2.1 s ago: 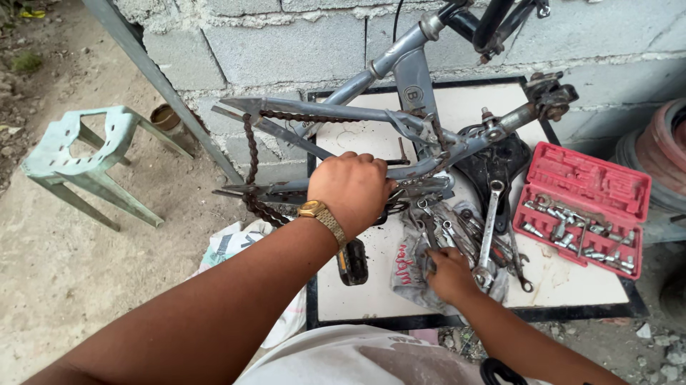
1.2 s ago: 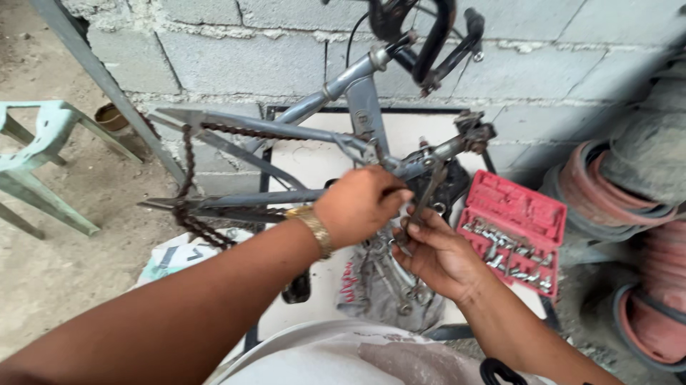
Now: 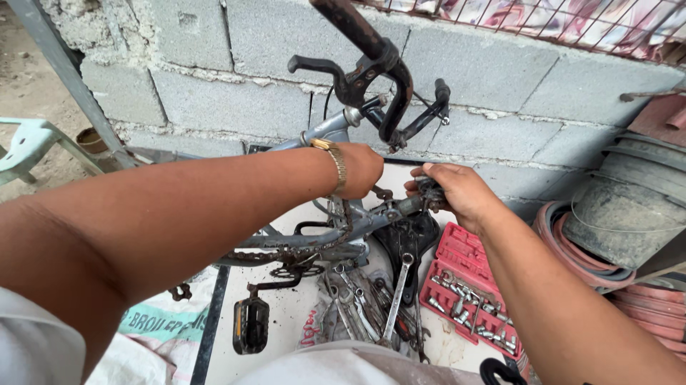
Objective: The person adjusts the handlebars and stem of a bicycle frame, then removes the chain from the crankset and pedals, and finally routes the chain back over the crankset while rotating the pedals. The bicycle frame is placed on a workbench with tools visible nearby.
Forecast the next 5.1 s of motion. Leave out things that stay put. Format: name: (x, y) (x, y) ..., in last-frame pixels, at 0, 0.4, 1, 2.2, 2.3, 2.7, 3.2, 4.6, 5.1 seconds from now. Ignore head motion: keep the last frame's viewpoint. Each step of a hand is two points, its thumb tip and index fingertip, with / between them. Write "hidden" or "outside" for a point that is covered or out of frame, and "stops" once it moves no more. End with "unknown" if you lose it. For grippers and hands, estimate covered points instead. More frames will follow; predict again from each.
dark rusty open-end wrench: (375, 189) (383, 194) hidden (380, 202) (382, 202) (381, 199) (380, 197) hidden (380, 194)
left hand: (361, 188)/(358, 184) (364, 193)/(359, 188) (390, 192)/(390, 184) (370, 205)/(365, 205) (375, 202)/(361, 204) (377, 199)/(355, 205) (372, 201)/(348, 209) (352, 198)/(357, 195) (366, 186)/(364, 183)
right hand: (429, 165)/(413, 175) (423, 169)/(414, 181) (421, 168)/(409, 177) (418, 168)/(416, 185) (417, 167)/(414, 185) (416, 161)/(411, 182) (412, 163)/(410, 182) (412, 159)/(410, 176) (409, 157)/(407, 174)

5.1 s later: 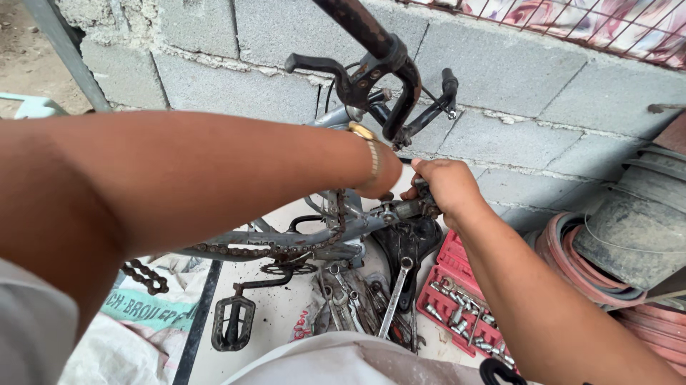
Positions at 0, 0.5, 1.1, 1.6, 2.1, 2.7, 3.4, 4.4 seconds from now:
blue-gray bicycle frame with handlebars and chain: (337, 205) (336, 204) (337, 198) (341, 195) (338, 200) (338, 197) (333, 198) (324, 194)
dark rusty open-end wrench: (384, 195) (376, 190) (375, 178) (387, 182) (386, 183) (378, 174) (378, 178) (362, 175)
left hand: (370, 186)/(368, 183) (358, 179)/(353, 173) (366, 179)/(361, 177) (381, 157)/(376, 163) (396, 165)/(388, 169) (379, 173)/(374, 180) (377, 174)/(386, 182) (364, 176)/(361, 181)
right hand: (415, 159)/(412, 177) (414, 159)/(410, 174) (415, 158)/(413, 173) (418, 160)/(411, 175) (417, 164)/(407, 176) (433, 164)/(430, 148) (425, 157)/(417, 141) (410, 154)/(404, 142)

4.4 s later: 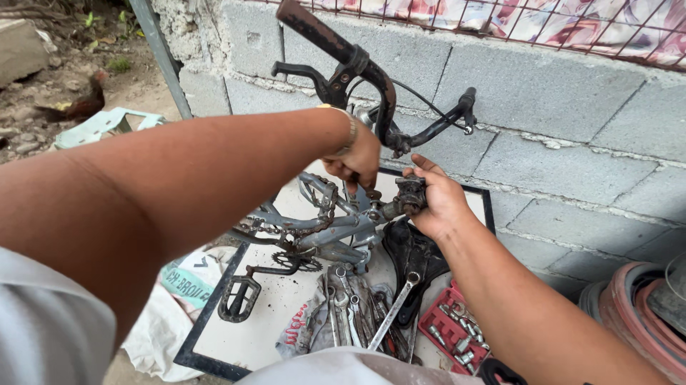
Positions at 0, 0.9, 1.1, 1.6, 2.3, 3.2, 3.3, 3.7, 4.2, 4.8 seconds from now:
blue-gray bicycle frame with handlebars and chain: (332, 201) (333, 209) (341, 208) (345, 206) (344, 206) (344, 210) (346, 210) (347, 206) (339, 201) (341, 199)
dark rusty open-end wrench: (362, 185) (372, 201) (374, 206) (375, 206) (376, 207) (392, 193) (387, 184) (366, 190) (382, 181) (359, 194)
left hand: (363, 185)/(363, 191) (377, 197)/(352, 202) (378, 201)/(356, 202) (370, 202)/(363, 201) (370, 202)/(358, 210) (386, 192)/(371, 195) (383, 190)/(372, 193) (353, 189)/(354, 193) (371, 200)/(385, 193) (341, 189)/(346, 190)
right hand: (416, 169)/(413, 159) (396, 172)/(397, 188) (404, 171)/(405, 183) (417, 180)/(417, 172) (417, 178)/(413, 173) (438, 174)/(433, 174) (440, 174)/(436, 175) (442, 176)/(439, 178) (430, 178)/(441, 170) (423, 182)/(417, 178)

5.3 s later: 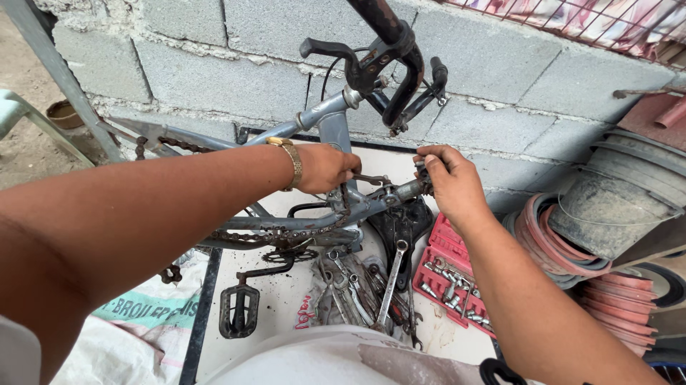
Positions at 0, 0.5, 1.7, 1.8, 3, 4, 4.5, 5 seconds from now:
dark rusty open-end wrench: (367, 179) (351, 187) (366, 184) (366, 184) (376, 186) (384, 184) (384, 180) (384, 177)
left hand: (348, 176)/(353, 173) (334, 178)/(327, 180) (347, 187)/(345, 185) (348, 186)/(347, 183) (341, 197)/(353, 190) (351, 194)/(358, 188) (378, 186)/(384, 180) (369, 179)/(366, 170)

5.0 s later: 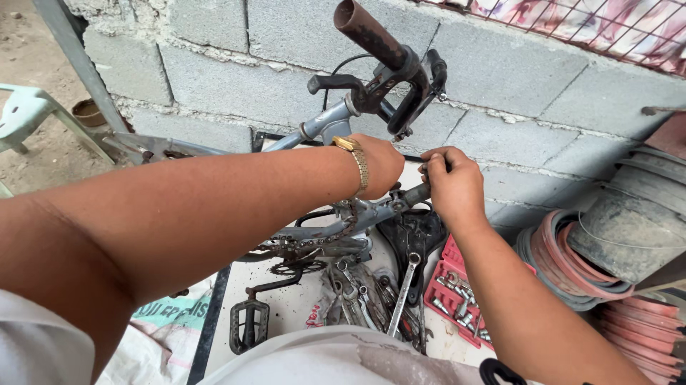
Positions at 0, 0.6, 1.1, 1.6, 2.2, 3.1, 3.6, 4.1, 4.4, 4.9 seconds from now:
dark rusty open-end wrench: (394, 186) (376, 180) (378, 188) (379, 187) (378, 185) (376, 184) (378, 187) (381, 185) (386, 184) (387, 184)
left hand: (379, 187)/(377, 178) (357, 181)/(360, 180) (359, 192)/(362, 189) (360, 193)/(364, 193) (361, 189)/(369, 184) (357, 185)/(363, 182) (360, 194)/(362, 190) (354, 194)/(361, 189) (383, 186)/(373, 198) (390, 183)/(364, 203)
right hand: (436, 158)/(426, 161) (437, 158)/(426, 160) (438, 157)/(426, 160) (439, 157)/(427, 159) (443, 158)/(436, 153) (460, 157)/(430, 155) (458, 158)/(429, 156) (460, 157)/(429, 156) (456, 157)/(426, 154) (454, 157)/(424, 156)

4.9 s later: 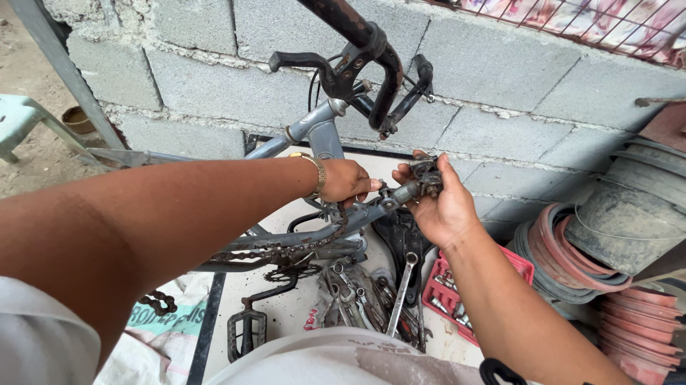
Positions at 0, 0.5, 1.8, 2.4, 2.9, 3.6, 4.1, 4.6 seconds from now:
blue-gray bicycle frame with handlebars and chain: (330, 197) (330, 200) (321, 191) (319, 187) (321, 188) (316, 186) (320, 185) (323, 186)
dark rusty open-end wrench: (381, 184) hidden (332, 178) hidden hidden hidden hidden (347, 175)
left hand: (383, 183)/(358, 203) (388, 180)/(356, 208) (289, 157)/(259, 168) (291, 157)/(264, 169) (292, 158)/(264, 170) (295, 154)/(269, 170) (292, 155)/(265, 172) (290, 156)/(265, 171)
right hand: (447, 156)/(417, 155) (447, 159)/(418, 157) (323, 186)/(313, 183) (310, 199)/(323, 191) (305, 216)/(322, 194) (295, 189)/(330, 205) (308, 176)/(326, 184) (330, 167)/(309, 178)

